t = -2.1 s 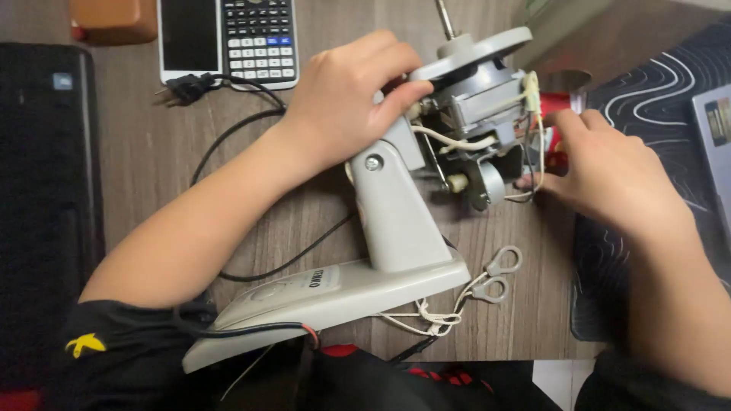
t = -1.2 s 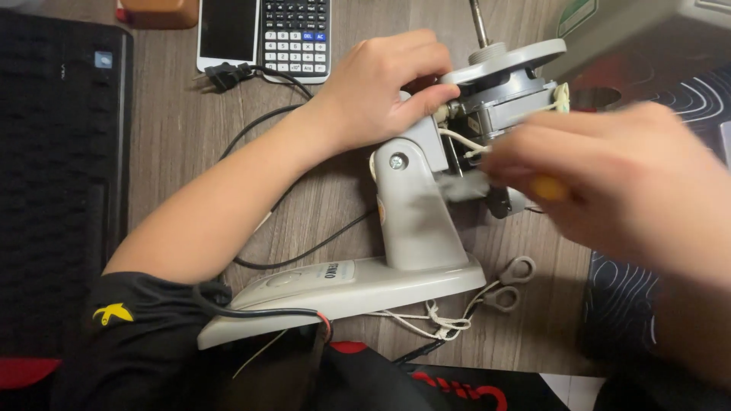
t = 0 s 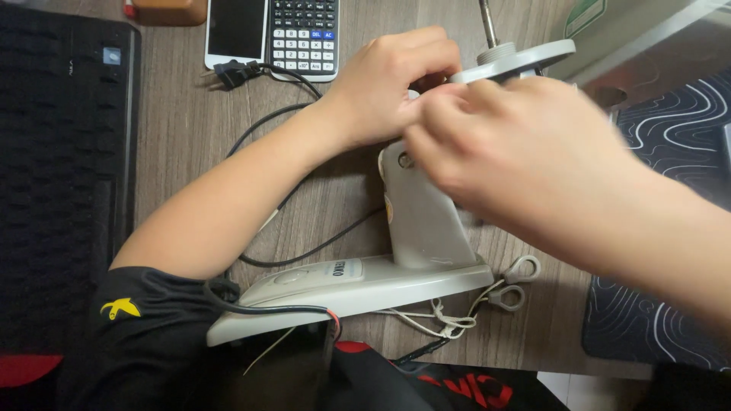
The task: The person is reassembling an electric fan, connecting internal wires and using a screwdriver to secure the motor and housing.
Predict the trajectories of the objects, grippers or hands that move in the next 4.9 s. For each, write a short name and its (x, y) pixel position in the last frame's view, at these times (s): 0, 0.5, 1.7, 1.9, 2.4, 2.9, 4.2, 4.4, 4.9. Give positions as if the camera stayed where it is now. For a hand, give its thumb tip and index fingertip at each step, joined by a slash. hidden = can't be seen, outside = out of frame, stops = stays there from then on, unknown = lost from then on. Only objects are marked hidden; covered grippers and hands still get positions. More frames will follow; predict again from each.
grey electric fan body with exposed motor: (417, 200) (422, 191) (424, 190) (427, 189) (433, 194) stops
yellow-handled screwdriver: hidden (677, 192) (667, 260) (666, 272) (590, 298) (571, 276) (550, 264) (550, 251) (545, 232)
T-shaped metal bracket: hidden (620, 158) (578, 164) stops
left hand: (458, 88)/(444, 88) (466, 84)/(444, 83) (468, 83)/(444, 86) (473, 82)/(449, 84) (484, 84)/(454, 85) (485, 86)/(452, 87) (475, 87)/(461, 80) (470, 93)/(477, 78) (469, 92)/(476, 87)
right hand: (482, 146)/(467, 149) (649, 183)/(653, 171) unknown

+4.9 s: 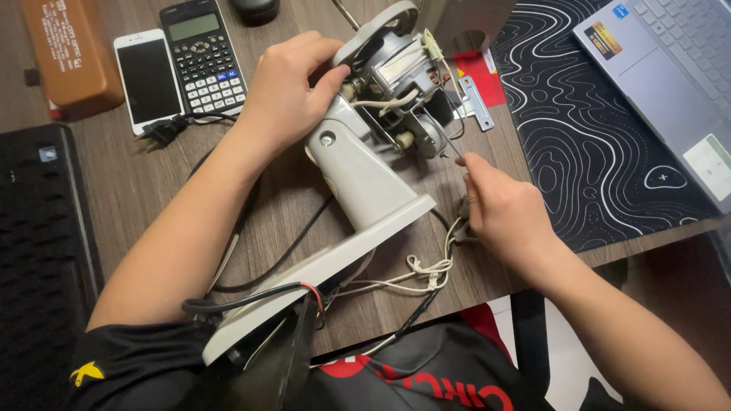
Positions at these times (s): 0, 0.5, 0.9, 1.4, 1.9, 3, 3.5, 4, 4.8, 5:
yellow-handled screwdriver: (464, 162) (475, 179) (462, 160) (470, 174) (461, 157) (462, 147) (463, 148) (486, 201) (440, 194) (433, 190)
left hand: (343, 71)/(347, 65) (341, 71)/(345, 68) (341, 71)/(344, 69) (343, 71)/(346, 69) (343, 71)/(343, 69) (343, 70)/(344, 65) (342, 70)/(346, 61) (341, 70)/(343, 59) (341, 72)/(343, 48) (334, 69)/(344, 38)
right hand: (473, 181)/(461, 164) (473, 169)/(454, 174) (472, 176)/(449, 165) (466, 166)/(446, 177) (464, 159)/(457, 181) (495, 185)/(484, 174) (493, 181)/(485, 174) (493, 219)/(486, 204) (446, 194)/(430, 221) (439, 190)/(426, 220)

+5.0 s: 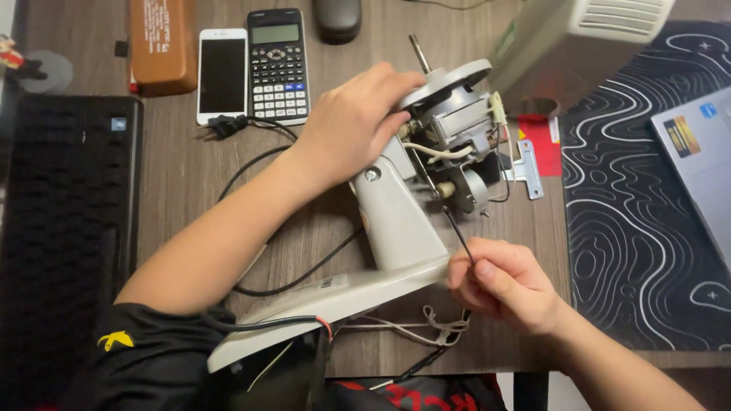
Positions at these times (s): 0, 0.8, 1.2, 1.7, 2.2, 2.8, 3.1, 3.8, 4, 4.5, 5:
grey electric fan body with exposed motor: (392, 205) (399, 187) (399, 187) (399, 187) (399, 187) (399, 187) (399, 187) (399, 187) (399, 187) (399, 187) (407, 192)
left hand: (402, 113)/(420, 88) (442, 200)/(454, 190) (450, 203)/(451, 201) (447, 199)/(452, 198) (435, 175)/(440, 177) (443, 192)/(452, 190) (429, 178)/(430, 183) (430, 138)/(422, 146) (436, 140)/(428, 147) (443, 151)/(434, 152) (411, 113)/(425, 87)

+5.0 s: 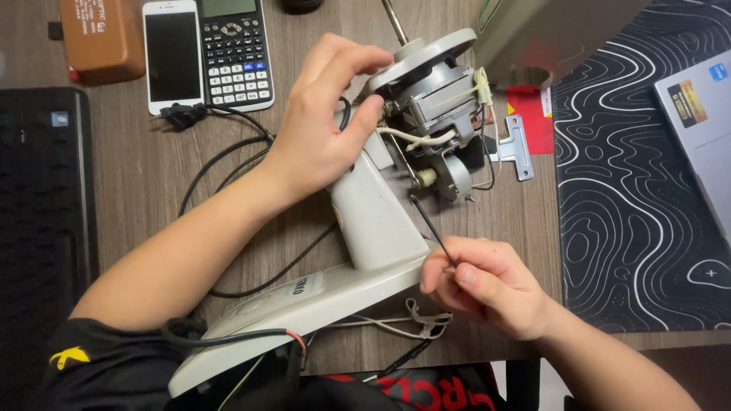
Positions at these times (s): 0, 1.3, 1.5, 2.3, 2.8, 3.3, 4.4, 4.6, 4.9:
grey electric fan body with exposed motor: (369, 196) (372, 222) (368, 223) (368, 225) (368, 224) (367, 224) (365, 225) stops
yellow-handled screwdriver: (453, 266) (488, 238) (476, 237) (462, 241) (469, 237) (469, 233) (460, 208) (458, 198) (458, 194)
left hand: (376, 99)/(390, 66) (365, 101)/(389, 79) (364, 103)/(387, 82) (363, 104)/(383, 85) (364, 103)/(384, 84) (364, 103)/(384, 84) (359, 110)/(378, 84) (355, 113)/(378, 84) (354, 113)/(380, 84)
right hand: (460, 272)/(429, 290) (482, 242)/(466, 211) (475, 243)/(458, 219) (462, 246)/(451, 211) (466, 241)/(458, 207) (468, 237)/(458, 203) (464, 208)/(447, 224) (467, 211)/(455, 222) (464, 210)/(455, 219)

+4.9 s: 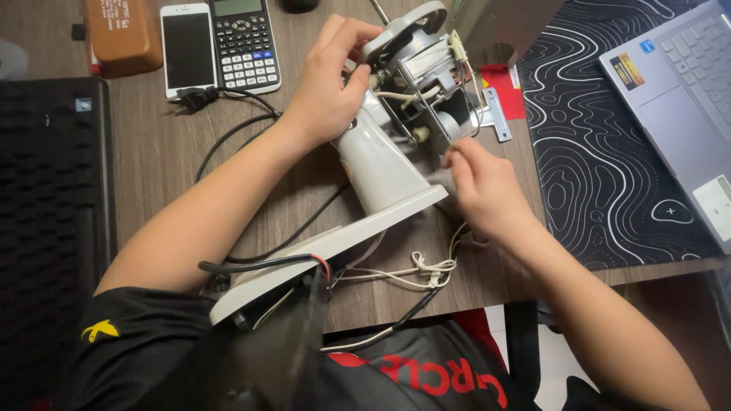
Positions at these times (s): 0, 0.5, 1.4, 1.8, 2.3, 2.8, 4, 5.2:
yellow-handled screwdriver: (451, 146) (455, 146) (454, 133) (454, 131) (456, 135) (459, 143) (497, 179) (517, 158)
right hand: (458, 159)/(450, 169) (457, 149)/(451, 170) (459, 151)/(468, 148) (476, 155)/(472, 139) (457, 147)/(468, 150) (464, 153)/(454, 159) (492, 158)/(470, 156) (503, 169)/(509, 124)

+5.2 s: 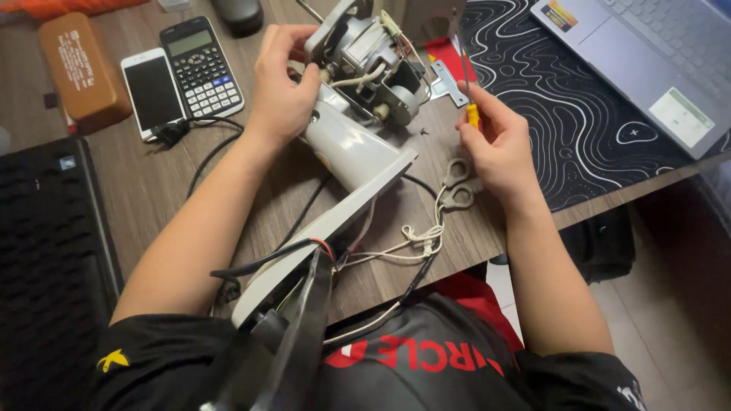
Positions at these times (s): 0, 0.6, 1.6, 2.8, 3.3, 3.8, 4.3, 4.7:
grey electric fan body with exposed motor: (347, 142) (346, 141) (343, 140) (333, 151) (333, 153) (314, 150) (308, 144) (299, 150)
yellow-handled screwdriver: (473, 113) (466, 122) (435, 51) (415, 72) (421, 78) (440, 63) (469, 61) (492, 50)
left hand: (310, 69)/(320, 38) (311, 69)/(319, 39) (311, 67)/(320, 34) (430, 323)/(427, 300) (410, 185)/(376, 173) (379, 189)/(342, 199) (371, 185)/(335, 189) (360, 188)/(328, 190)
right hand: (463, 126)/(457, 85) (462, 123)/(458, 110) (417, 76)/(425, 76) (401, 96)/(414, 99) (408, 102)/(422, 106) (426, 93)/(430, 104) (446, 72)/(454, 85) (466, 71)/(476, 42)

